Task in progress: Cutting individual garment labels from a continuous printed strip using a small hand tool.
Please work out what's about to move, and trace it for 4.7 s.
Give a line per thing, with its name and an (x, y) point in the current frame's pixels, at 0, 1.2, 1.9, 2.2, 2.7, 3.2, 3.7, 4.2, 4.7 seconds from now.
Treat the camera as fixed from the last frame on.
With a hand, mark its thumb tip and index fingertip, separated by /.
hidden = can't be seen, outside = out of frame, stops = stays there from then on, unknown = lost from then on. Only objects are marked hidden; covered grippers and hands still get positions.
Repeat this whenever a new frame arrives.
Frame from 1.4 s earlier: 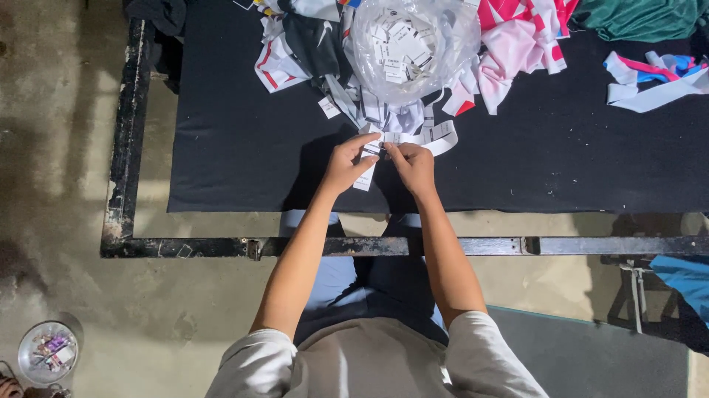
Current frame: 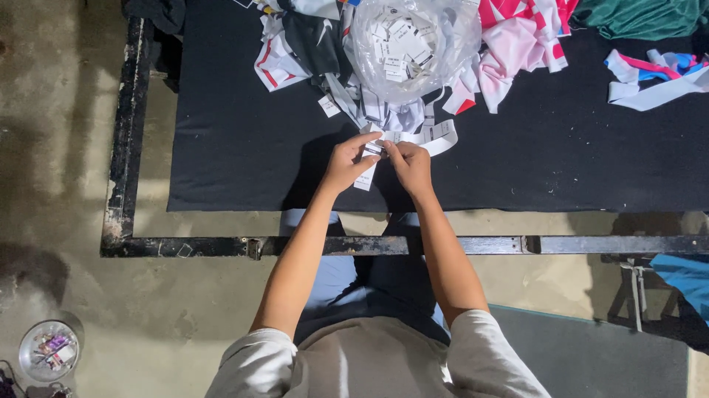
red and green thread snips: (383, 151) (382, 152) (382, 153) (416, 146) (476, 142) (470, 146) stops
continuous white printed label strip: (421, 138) (421, 139) (421, 139) (406, 139) (411, 139) (420, 140) (435, 140) (435, 135) (402, 140)
cut white label piece: (364, 174) (364, 174) (365, 174) (362, 166) (361, 166) (364, 168) (380, 149) (385, 143) (440, 66)
left hand: (379, 158)/(382, 135) (379, 157)/(382, 133) (380, 158)/(382, 133) (374, 148)/(369, 122) (375, 146)/(370, 129) (375, 153)/(376, 135) (380, 150)/(374, 133) (369, 147)/(372, 135) (368, 147)/(370, 136)
right hand: (385, 141)/(391, 165) (384, 142)/(383, 160) (382, 145)/(384, 159) (419, 130)/(408, 143) (471, 135)/(490, 132) (374, 147)/(375, 148) (396, 135)/(395, 134) (409, 133)/(408, 132) (441, 67)/(444, 66)

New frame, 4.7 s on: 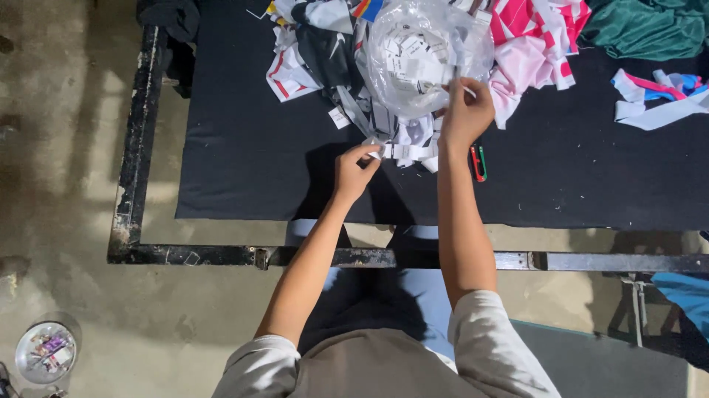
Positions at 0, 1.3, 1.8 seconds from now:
continuous white printed label strip: (412, 153) (434, 153) (434, 155)
left hand: (378, 159)/(381, 148) (371, 149)/(387, 147) (378, 152)/(389, 160)
right hand: (455, 84)/(458, 83) (397, 168)/(395, 140) (407, 166)/(404, 136)

